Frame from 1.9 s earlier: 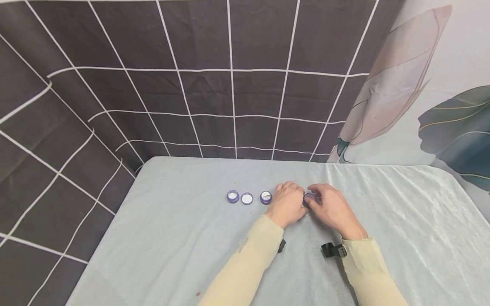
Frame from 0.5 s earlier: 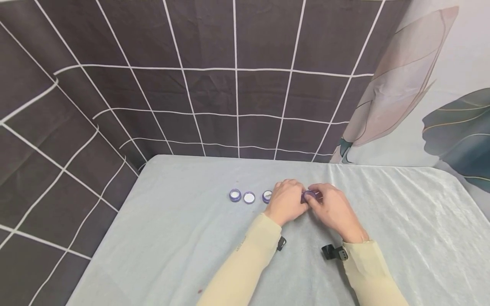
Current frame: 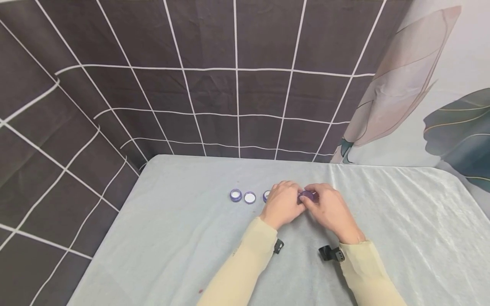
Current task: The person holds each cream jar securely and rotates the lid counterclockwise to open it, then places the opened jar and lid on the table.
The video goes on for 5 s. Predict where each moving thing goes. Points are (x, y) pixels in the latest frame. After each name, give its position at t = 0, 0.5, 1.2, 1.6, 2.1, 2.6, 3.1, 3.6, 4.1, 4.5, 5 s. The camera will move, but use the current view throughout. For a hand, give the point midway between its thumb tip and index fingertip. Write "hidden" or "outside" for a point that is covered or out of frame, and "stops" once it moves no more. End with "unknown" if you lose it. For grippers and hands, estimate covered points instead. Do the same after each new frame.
small purple cream jar with lid: (306, 196) (304, 195) (297, 197) stops
right hand: (309, 194) (306, 192) (301, 191) stops

